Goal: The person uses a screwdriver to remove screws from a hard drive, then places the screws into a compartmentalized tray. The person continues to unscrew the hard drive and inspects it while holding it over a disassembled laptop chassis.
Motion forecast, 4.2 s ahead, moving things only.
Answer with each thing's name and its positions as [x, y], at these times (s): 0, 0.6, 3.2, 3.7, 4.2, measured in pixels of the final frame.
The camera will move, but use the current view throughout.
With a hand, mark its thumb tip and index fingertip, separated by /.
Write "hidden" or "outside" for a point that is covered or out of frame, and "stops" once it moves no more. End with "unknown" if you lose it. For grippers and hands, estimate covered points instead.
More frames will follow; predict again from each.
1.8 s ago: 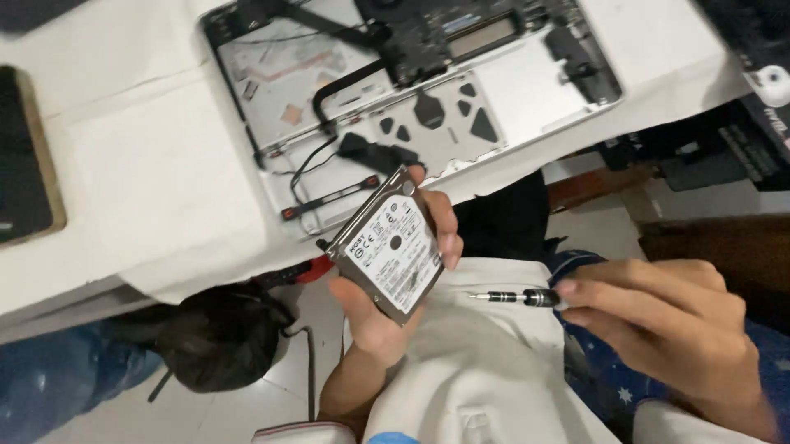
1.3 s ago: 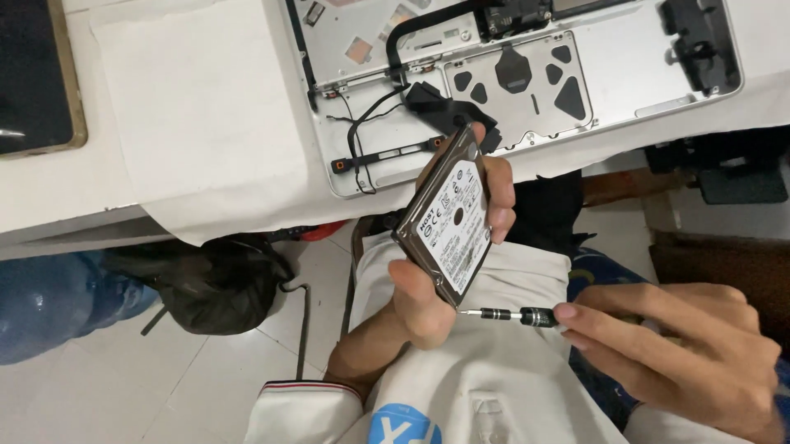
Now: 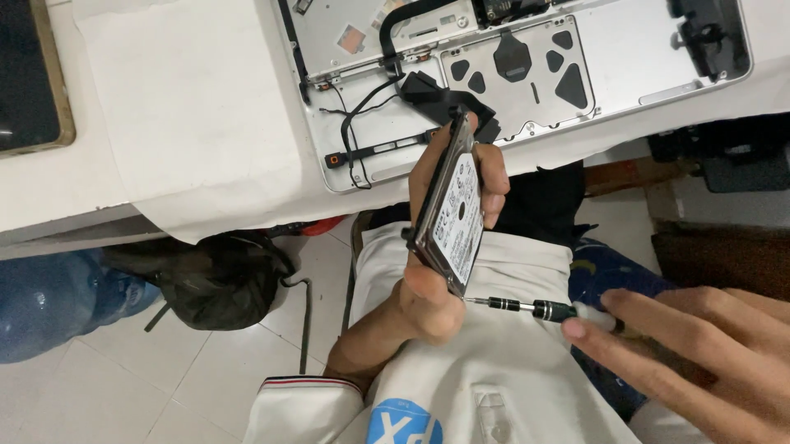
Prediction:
HGST laptop hard drive: [452, 207] [457, 206] hidden hidden [577, 241]
black and silver precision screwdriver: [565, 313] [568, 316] hidden hidden [612, 239]
right hand: outside/[563, 325] [571, 360]/[578, 291] outside outside outside

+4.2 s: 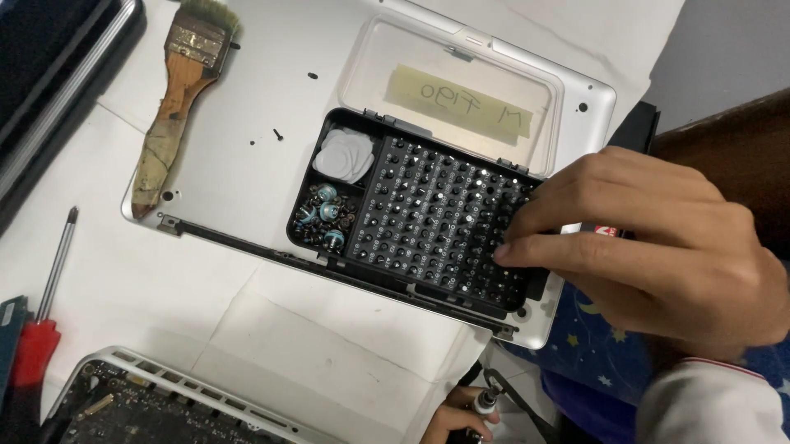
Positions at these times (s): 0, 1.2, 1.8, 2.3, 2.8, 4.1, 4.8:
black and silver precision screwdriver: [486, 401] [473, 391] [476, 388] [481, 388] [484, 385] [469, 390] [471, 386]
left hand: [487, 437]/[491, 432] [483, 429]/[484, 431] [483, 431]/[486, 429] [483, 426]/[489, 426] [482, 429]/[489, 422] [484, 430]/[482, 428] [474, 425]/[477, 424]
right hand: [548, 239]/[504, 250] [564, 192]/[547, 190] [559, 211]/[539, 203] [535, 220]/[515, 211] [528, 225]/[510, 219] [587, 192]/[564, 195] [564, 235]/[540, 221]

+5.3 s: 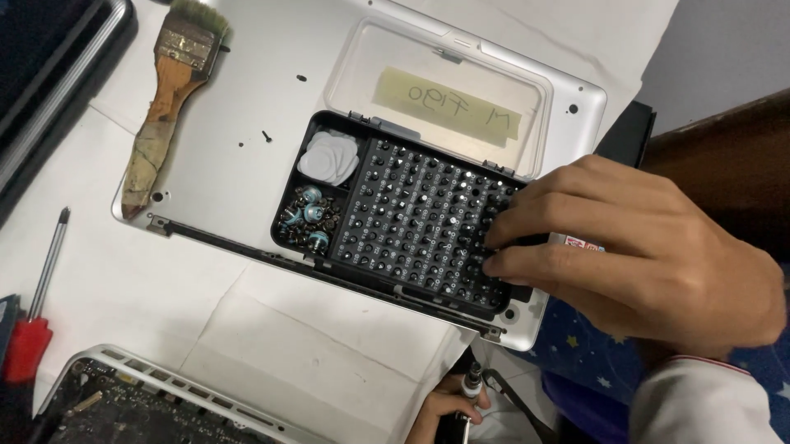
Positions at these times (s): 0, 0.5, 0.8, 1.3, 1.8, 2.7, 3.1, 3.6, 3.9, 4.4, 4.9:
HGST laptop hard drive: [455, 427] [458, 425] [462, 425] [468, 424] [470, 424] [470, 422] [472, 419] [473, 419] [473, 416] [472, 418] outside
black and silver precision screwdriver: [473, 381] [477, 377] [481, 376] [489, 377] [489, 379] [490, 376] [491, 374] [492, 373] [492, 372] [492, 371] [487, 405]
right hand: [519, 269]/[498, 261] [501, 271]/[473, 256] [510, 245]/[480, 242] [507, 230]/[489, 219] [474, 181]/[460, 168] [415, 178]/[394, 164] [410, 183]/[389, 168] [439, 180]/[418, 166] [464, 150]/[448, 135] [405, 274]/[394, 258] [396, 199]/[408, 226]

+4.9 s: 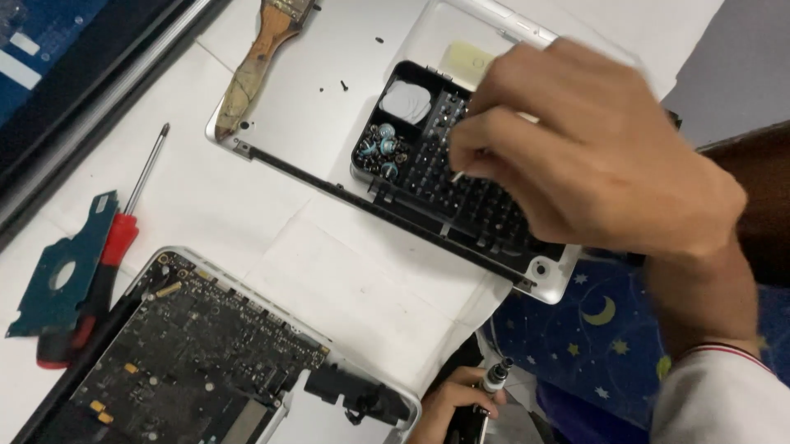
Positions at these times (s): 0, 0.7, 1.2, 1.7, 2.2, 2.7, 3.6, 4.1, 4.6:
HGST laptop hard drive: [468, 425] outside outside outside outside outside outside outside outside
black and silver precision screwdriver: [495, 377] outside outside outside outside outside outside outside outside
small metal screwdriver bit: [458, 176] [582, 441] outside outside outside outside outside outside outside
left hand: [492, 405]/[502, 411] outside outside outside outside outside outside outside outside
right hand: [467, 123]/[475, 147] outside outside outside outside outside outside outside outside

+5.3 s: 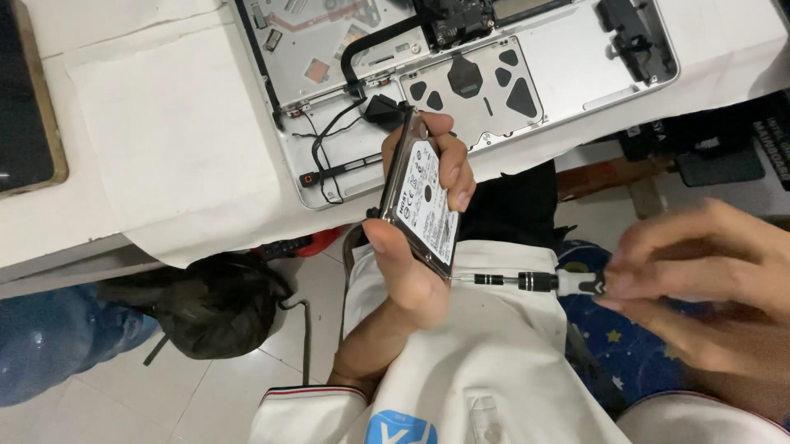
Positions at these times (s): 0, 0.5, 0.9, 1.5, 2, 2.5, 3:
HGST laptop hard drive: [421, 195] [419, 195] [418, 191] [425, 194] [395, 195] [347, 213] [391, 217]
black and silver precision screwdriver: [570, 282] [562, 279] [562, 277] [567, 278] [598, 263] [453, 257] [438, 270]
small metal screwdriver bit: [460, 279] [457, 278] [458, 275] [464, 277] [498, 267] [419, 277] [412, 294]
left hand: [371, 231]/[449, 132] [370, 229]/[448, 130] [365, 226]/[448, 127] [376, 228]/[452, 134] [313, 243]/[421, 134] [329, 164]/[371, 143] [317, 271]/[392, 143]
right hand: [610, 306]/[606, 276] [604, 306]/[590, 268] [591, 307]/[583, 276] [595, 301]/[585, 271] [623, 289]/[606, 237] [457, 251]/[438, 244] [442, 255]/[436, 247]

